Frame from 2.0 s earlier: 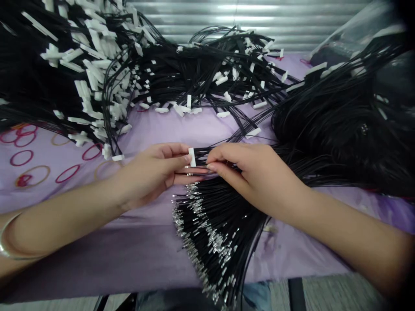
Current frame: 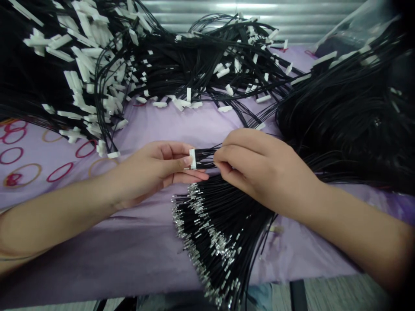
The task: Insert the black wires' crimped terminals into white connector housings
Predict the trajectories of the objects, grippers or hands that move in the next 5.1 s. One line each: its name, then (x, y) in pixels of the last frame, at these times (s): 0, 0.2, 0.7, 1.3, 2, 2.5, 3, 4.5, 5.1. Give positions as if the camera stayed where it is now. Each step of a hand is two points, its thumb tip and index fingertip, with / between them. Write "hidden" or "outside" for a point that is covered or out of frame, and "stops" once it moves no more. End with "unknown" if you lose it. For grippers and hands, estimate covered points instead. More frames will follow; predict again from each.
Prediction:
white connector housing with black wires: (193, 158) (193, 158) (193, 159) (194, 160) (194, 161) (194, 160) (196, 162) (192, 125) (191, 144)
left hand: (199, 162)/(204, 160) (198, 162)/(203, 160) (199, 163)/(203, 161) (199, 163)/(205, 163) (200, 165)/(206, 164) (202, 164)/(206, 164) (203, 166)/(208, 162) (200, 133)/(198, 142) (202, 148)/(198, 155)
right hand: (221, 163)/(220, 167) (220, 162)/(220, 170) (219, 166)/(221, 168) (212, 165)/(213, 167) (209, 163)/(211, 168) (210, 162)/(214, 168) (207, 164)/(209, 170) (208, 180)/(202, 168) (222, 195)/(217, 204)

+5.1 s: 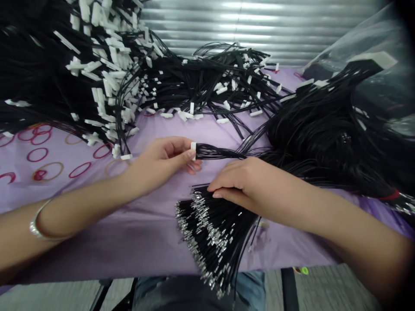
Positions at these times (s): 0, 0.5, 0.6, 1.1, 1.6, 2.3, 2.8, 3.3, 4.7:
white connector housing with black wires: (193, 150) (192, 160) (193, 159) (192, 159) (193, 160) stops
few black wires with crimped terminals: (207, 187) (210, 163) (207, 162) (206, 158) (210, 159) (209, 164) (210, 163) (208, 165) (204, 167)
left hand: (202, 154)/(198, 160) (199, 163)/(202, 167) (199, 163)/(201, 166) (198, 160)/(201, 165) (198, 161)/(201, 165) (200, 163)/(202, 167) (200, 164)/(201, 168) stops
right hand: (217, 193)/(213, 201) (215, 165)/(212, 170) (214, 166)/(210, 170) (212, 160)/(211, 166) (216, 160)/(217, 166) (215, 163)/(217, 169) (216, 162)/(216, 168) (214, 166)/(215, 171) (212, 168)/(207, 171)

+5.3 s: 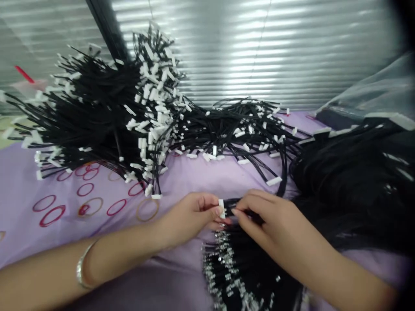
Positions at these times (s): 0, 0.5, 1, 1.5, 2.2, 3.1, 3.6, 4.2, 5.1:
few black wires with crimped terminals: (232, 213) (233, 210) (231, 212) (233, 210) (236, 206) (235, 209) (237, 209) (238, 202) (234, 206)
right hand: (239, 212)/(239, 221) (238, 206)/(239, 214) (234, 208)/(234, 215) (239, 211)/(237, 217) (241, 204)/(241, 210) (239, 206)/(239, 221) (237, 207)/(246, 216) (245, 198)/(245, 205) (236, 205)/(238, 211)

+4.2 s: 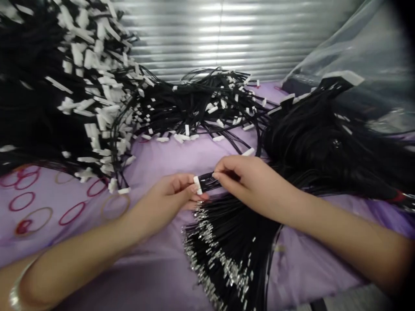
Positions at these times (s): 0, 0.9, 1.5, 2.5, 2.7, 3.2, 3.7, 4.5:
few black wires with crimped terminals: (211, 178) (208, 182) (207, 186) (213, 188) (210, 187) stops
right hand: (218, 172)/(219, 179) (210, 181)/(213, 186) (211, 183)/(212, 187) (219, 185)/(220, 192) (218, 183)/(218, 190) (211, 190)/(212, 192) (218, 188)/(214, 194) (215, 186)/(214, 190)

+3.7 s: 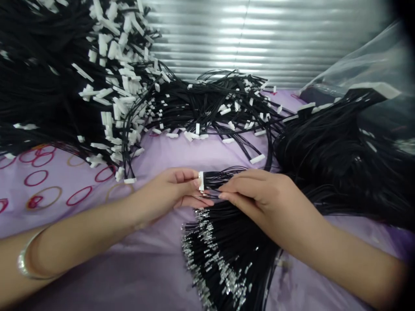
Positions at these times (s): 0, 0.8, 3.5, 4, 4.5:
white connector housing with black wires: (202, 181) (202, 186) (214, 141) (224, 136) (229, 159)
left hand: (207, 185)/(209, 189) (207, 190)/(213, 193) (222, 141)/(219, 146) (230, 139)/(235, 141) (240, 143)/(263, 137)

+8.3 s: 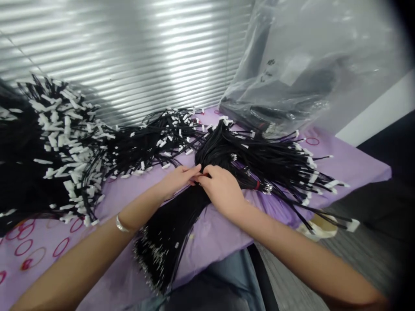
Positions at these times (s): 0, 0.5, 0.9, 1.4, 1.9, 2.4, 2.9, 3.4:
white connector housing with black wires: hidden (146, 172) (147, 171) (142, 174) (144, 180) (147, 186) stops
single black wire with crimped terminal: hidden (172, 184) (158, 186) (153, 187) (148, 181) (157, 182) stops
left hand: (204, 169)/(207, 181) (147, 173)/(147, 159) (148, 164)/(150, 160) (142, 171)/(148, 166) (145, 184)/(145, 183) (148, 185)/(151, 183) stops
right hand: (202, 184)/(197, 182) (175, 183)/(178, 187) (160, 187)/(162, 189) (154, 185)/(153, 190) (146, 184)/(146, 190) (160, 182)/(156, 183) stops

